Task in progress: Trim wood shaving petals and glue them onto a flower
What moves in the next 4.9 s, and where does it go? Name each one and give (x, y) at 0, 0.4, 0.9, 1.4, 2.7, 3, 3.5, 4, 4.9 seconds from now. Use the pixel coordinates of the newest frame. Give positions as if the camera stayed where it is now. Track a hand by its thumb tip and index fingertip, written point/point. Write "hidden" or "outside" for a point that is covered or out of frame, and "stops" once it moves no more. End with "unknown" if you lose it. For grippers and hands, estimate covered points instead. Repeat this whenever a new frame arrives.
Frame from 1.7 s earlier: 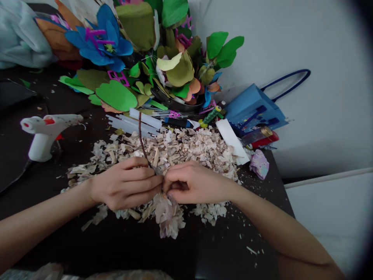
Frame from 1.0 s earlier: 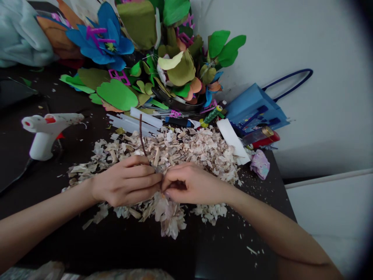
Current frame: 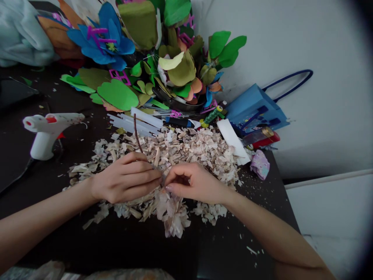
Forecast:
wood shaving flower on a twig stem: (172, 212) (172, 212) (172, 212) (173, 212) (171, 209) (174, 181) (173, 162) (163, 160) (159, 161)
left hand: (153, 185)/(159, 184) (153, 184)/(158, 185) (152, 183)/(158, 184) (148, 178)/(160, 180) (150, 179)/(157, 181) (146, 162)/(155, 162) (146, 144)/(148, 145) (144, 148)/(150, 149) (146, 151)/(152, 152)
right hand: (166, 190)/(167, 193) (165, 189)/(166, 193) (162, 190)/(164, 190) (165, 187)/(165, 186) (161, 182)/(162, 184) (182, 169)/(179, 172) (193, 176)/(188, 177) (163, 167)/(155, 155) (167, 163)/(159, 161)

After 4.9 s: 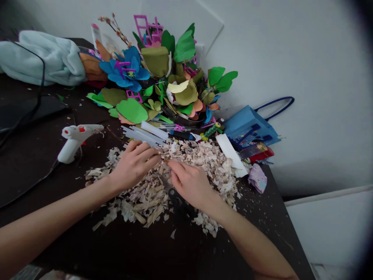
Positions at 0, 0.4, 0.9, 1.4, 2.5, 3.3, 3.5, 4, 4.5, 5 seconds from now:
wood shaving flower on a twig stem: (167, 167) (166, 167) (173, 165) (179, 147) (183, 135) (181, 130) (180, 127) (178, 127) stops
left hand: (157, 158)/(161, 160) (157, 159)/(161, 162) (153, 150)/(156, 153) (156, 134)/(155, 138) (158, 130)/(156, 134) (156, 125)/(156, 128) (155, 122)/(156, 125) (155, 124)/(157, 126) (154, 129)/(155, 131) (152, 130)/(154, 128)
right hand: (174, 170)/(167, 168) (174, 168)/(166, 165) (187, 172)/(178, 167) (200, 187)/(193, 183) (173, 156)/(168, 161) (142, 227)/(140, 239) (129, 241)/(133, 249) (154, 221)/(149, 228) (156, 220)/(151, 227) (164, 212)/(159, 219)

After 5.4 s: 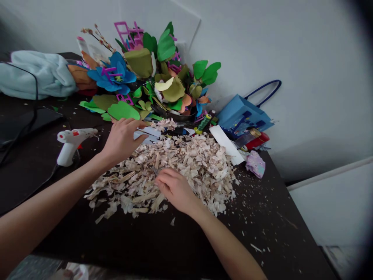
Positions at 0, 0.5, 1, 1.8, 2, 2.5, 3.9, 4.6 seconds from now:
left hand: (145, 134)/(145, 128) (149, 158)/(152, 156) (150, 161)/(150, 162) (144, 154)/(148, 154) (148, 161)/(154, 161) (164, 182)/(170, 177) (140, 150)/(141, 137) (144, 155)/(147, 149)
right hand: (156, 179)/(154, 189) (161, 166)/(149, 161) (161, 162)/(152, 158) (190, 182)/(183, 177) (189, 182)/(182, 175) (184, 186)/(176, 180) (170, 195)/(163, 190) (190, 179)/(178, 175)

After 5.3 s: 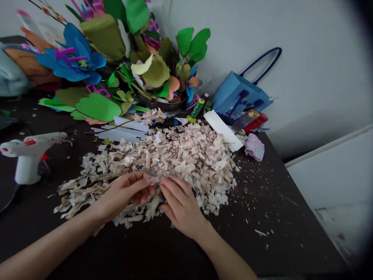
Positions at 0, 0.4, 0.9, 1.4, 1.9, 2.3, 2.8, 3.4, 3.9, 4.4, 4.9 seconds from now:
black-handled scissors: (155, 176) (155, 176) (155, 176) (155, 176) (155, 176) (172, 187) (172, 193) (182, 172) (161, 155) (170, 155) (172, 189)
small wood shaving petal: (153, 180) (159, 181) (164, 192) (163, 191) (168, 186) (155, 167) (154, 174) (154, 177) (157, 183) (155, 178) (152, 168)
left hand: (155, 177)/(153, 188) (155, 181)/(152, 192) (165, 192)/(161, 195) (165, 194)/(157, 196) (173, 188)/(169, 189) (160, 170)/(153, 172) (156, 179)/(151, 180) (157, 185)/(151, 184) (159, 187)/(151, 190) (159, 179)/(154, 183) (154, 167)/(149, 172)
right hand: (161, 204)/(158, 182) (174, 187)/(171, 177) (169, 189)/(168, 186) (166, 194)/(167, 188) (170, 186)/(171, 189) (179, 193)/(180, 191) (188, 204)/(186, 198) (183, 204)/(183, 193) (155, 188)/(164, 176) (160, 187)/(170, 176) (174, 225)/(181, 214)

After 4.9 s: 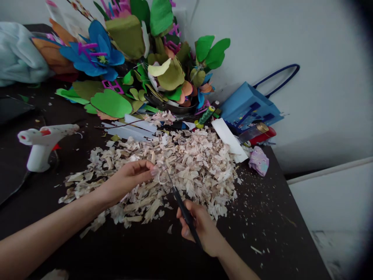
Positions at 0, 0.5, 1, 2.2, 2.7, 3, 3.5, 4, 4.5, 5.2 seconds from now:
black-handled scissors: (178, 198) (178, 193) (185, 202) (189, 208) (189, 209) (188, 210) (170, 203) (164, 200) (163, 198) (171, 195)
small wood shaving petal: (158, 172) (156, 168) (156, 171) (155, 184) (156, 180) (157, 169) (156, 162) (152, 160) (152, 161) (156, 163)
left hand: (160, 172)/(154, 175) (156, 164)/(153, 170) (159, 171)/(155, 175) (157, 185)/(154, 185) (157, 180)/(155, 183) (156, 168)/(154, 173) (155, 163)/(154, 166) (151, 161)/(149, 164) (152, 162)/(149, 164) (154, 164)/(154, 168)
right hand: (174, 233)/(181, 222) (184, 222)/(179, 218) (199, 231)/(196, 229) (196, 230)/(204, 228) (194, 232)/(204, 226) (188, 237)/(193, 226) (164, 227)/(169, 227) (158, 221)/(164, 223) (157, 219)/(161, 222) (172, 220)/(167, 222)

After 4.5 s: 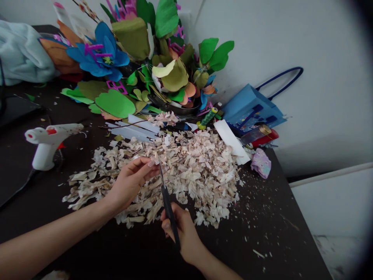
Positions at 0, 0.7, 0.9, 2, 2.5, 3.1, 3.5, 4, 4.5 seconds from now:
black-handled scissors: (166, 198) (174, 195) (176, 198) (188, 170) (181, 194) (171, 202) (169, 201) (171, 200) (172, 199)
small wood shaving petal: (156, 161) (160, 164) (160, 165) (169, 194) (164, 176) (158, 166) stops
left hand: (156, 162)/(153, 164) (158, 165)/(158, 169) (159, 166)/(159, 169) (170, 193)/(168, 197) (163, 175)/(161, 180) (158, 164)/(156, 169) stops
right hand: (160, 219)/(163, 223) (176, 221)/(170, 223) (179, 223)/(175, 225) (171, 196)/(175, 188) (184, 218)/(174, 214) (168, 229)/(171, 228) (166, 226)/(171, 228) (168, 225)/(171, 228) (169, 224)/(171, 228)

